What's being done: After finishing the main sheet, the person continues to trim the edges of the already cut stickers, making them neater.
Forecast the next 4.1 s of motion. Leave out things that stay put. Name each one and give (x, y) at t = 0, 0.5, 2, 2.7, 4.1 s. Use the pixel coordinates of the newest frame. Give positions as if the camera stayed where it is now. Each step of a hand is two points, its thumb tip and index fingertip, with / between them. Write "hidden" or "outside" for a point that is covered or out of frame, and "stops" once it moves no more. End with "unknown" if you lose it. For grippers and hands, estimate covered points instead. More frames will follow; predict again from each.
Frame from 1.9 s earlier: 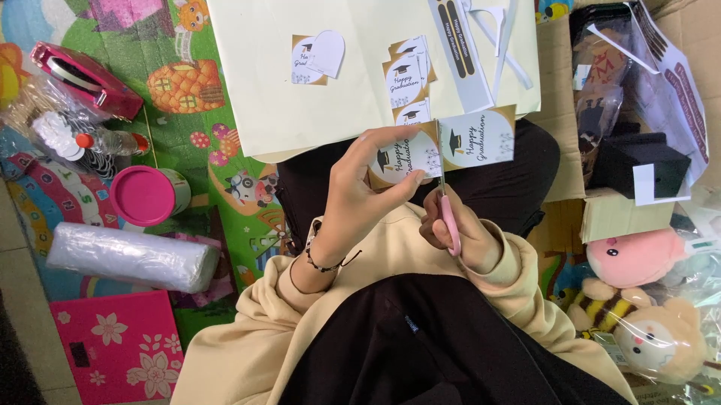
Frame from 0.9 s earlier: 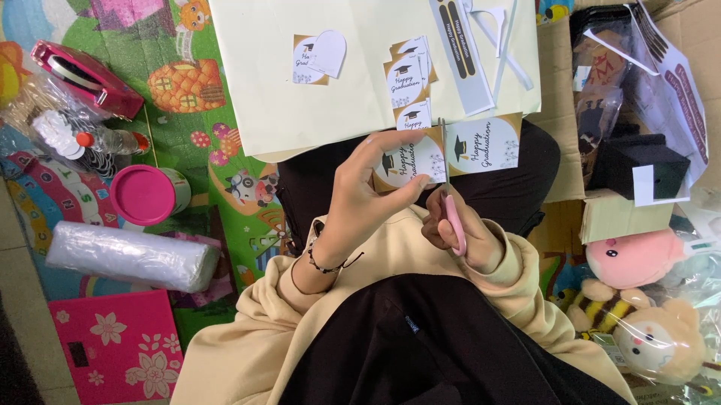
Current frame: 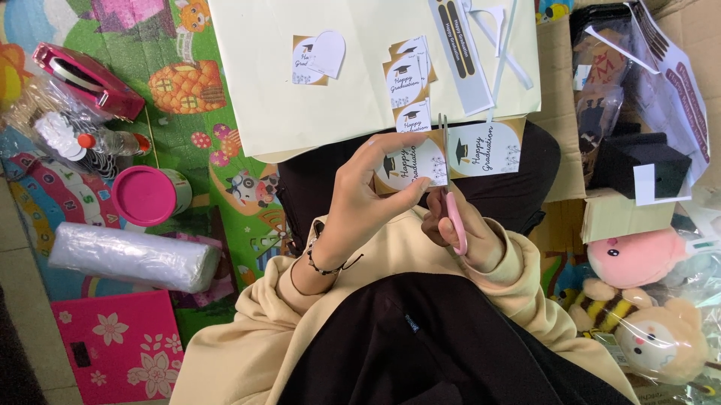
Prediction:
pink-handled scissors: (449, 196) (449, 195) (445, 182) (443, 183) (456, 205)
Happy Graduation sticker: (412, 161) (411, 160) (400, 180) (397, 181) (402, 198)
Happy Graduation sticker: (484, 147) (484, 148) (448, 128) (445, 130) hidden
left hand: (427, 180)/(416, 141) (427, 181)/(416, 142) (412, 165)/(429, 142) (413, 164)/(428, 142) (425, 179)/(430, 164)
right hand: (431, 225)/(426, 217) (433, 218)/(429, 219) (452, 198)/(441, 202) (452, 203)/(426, 186) (464, 226)/(462, 228)

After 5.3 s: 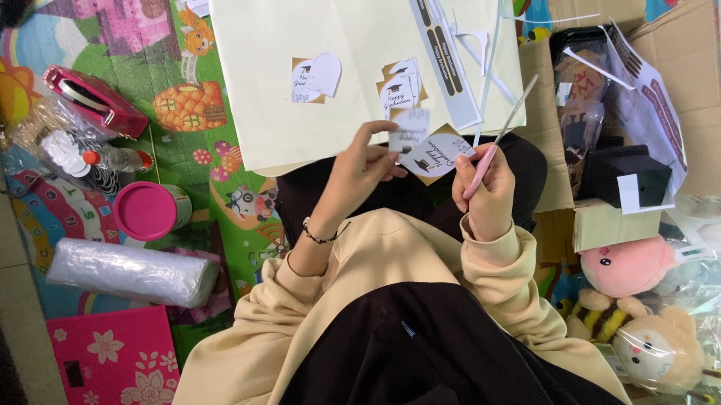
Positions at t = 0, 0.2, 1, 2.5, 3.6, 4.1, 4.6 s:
pink-handled scissors: (491, 151) (493, 148) (494, 148) (487, 155) (546, 181) (545, 182) (563, 183)
Happy Graduation sticker: (436, 154) (439, 150) (438, 148) (430, 153) (478, 168) (480, 168) (495, 166)
Happy Graduation sticker: (409, 129) (414, 133) hidden hidden (421, 172) (429, 174) (430, 168)
left hand: (395, 155)/(395, 129) (398, 159)/(400, 125) (411, 168)/(414, 143) (407, 136)/(438, 107) (428, 167)/(433, 143) (427, 153)/(449, 133) (442, 188)/(448, 133)
right hand: (463, 157)/(468, 158) (465, 155)/(470, 157) (464, 155)/(469, 154) (454, 163)/(452, 168) (502, 183)/(505, 194) (502, 184)/(505, 195) (516, 183)/(518, 196)

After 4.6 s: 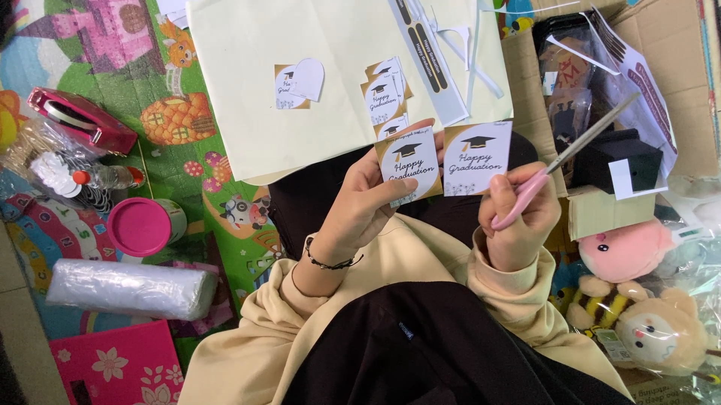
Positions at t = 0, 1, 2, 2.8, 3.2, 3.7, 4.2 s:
left hand: (422, 185)/(425, 129) (414, 181)/(426, 133) (410, 187)/(428, 134) (326, 135)/(429, 133) (417, 190)/(423, 130) (418, 198)/(421, 132) (419, 198)/(417, 137)

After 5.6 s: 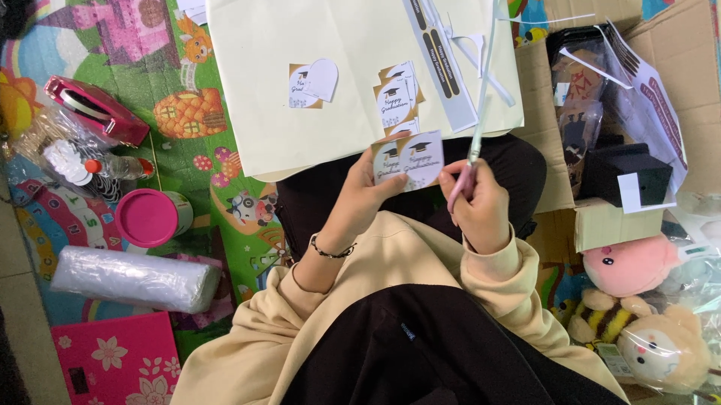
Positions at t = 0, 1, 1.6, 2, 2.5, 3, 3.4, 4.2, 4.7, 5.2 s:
pink-handled scissors: (470, 166) (483, 162) (470, 168) (462, 162) (436, 146) (404, 124) (388, 103) (441, 139) (459, 129) (494, 145)
Happy Graduation sticker: (420, 160) (463, 147) (449, 154) (427, 147) (398, 136) (374, 126) (355, 106) stops
Happy Graduation sticker: (390, 163) (416, 154) (413, 155) (401, 152) (372, 138) (349, 121) (343, 121) stops
left hand: (410, 178)/(404, 132) (406, 174)/(405, 156) (406, 172)/(405, 155) (413, 170)/(407, 152) (389, 160)/(364, 134) (356, 141)/(317, 104) (311, 133)/(306, 112) (375, 158)/(370, 129) (372, 145)/(364, 113) (384, 125)/(375, 116)
right hand: (445, 173)/(451, 173) (457, 166)/(461, 177) (440, 173)/(447, 182) (437, 169)/(439, 164) (416, 151)/(420, 154) (389, 136)/(405, 144) (372, 118)/(386, 126) (422, 155)/(431, 157) (439, 143)/(443, 145) (474, 143)/(472, 135)

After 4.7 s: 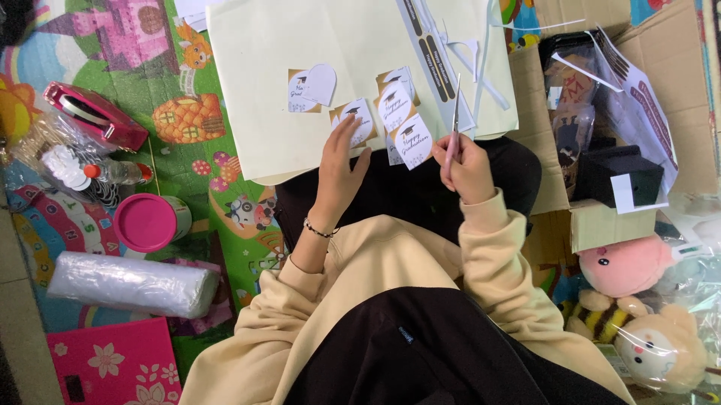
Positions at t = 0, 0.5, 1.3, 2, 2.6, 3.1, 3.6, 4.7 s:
pink-handled scissors: (454, 135) (488, 151) (430, 207) (440, 215) stops
strip of two graduation stickers: (403, 124) (388, 126) (361, 100) (428, 139) (429, 140) (427, 138) (427, 141) (423, 148)
left hand: (369, 150)/(360, 120) (380, 132)/(372, 123) (347, 120)/(355, 122) (429, 175)/(417, 166) (432, 179)/(422, 172) (431, 178)/(422, 173) (428, 181)/(422, 174) (424, 186)/(419, 176)
right hand: (434, 148)/(439, 150) (469, 149)/(466, 140) (417, 224)/(411, 225) (431, 243)/(428, 240) (435, 246)/(425, 244) (433, 243)/(423, 243) stops

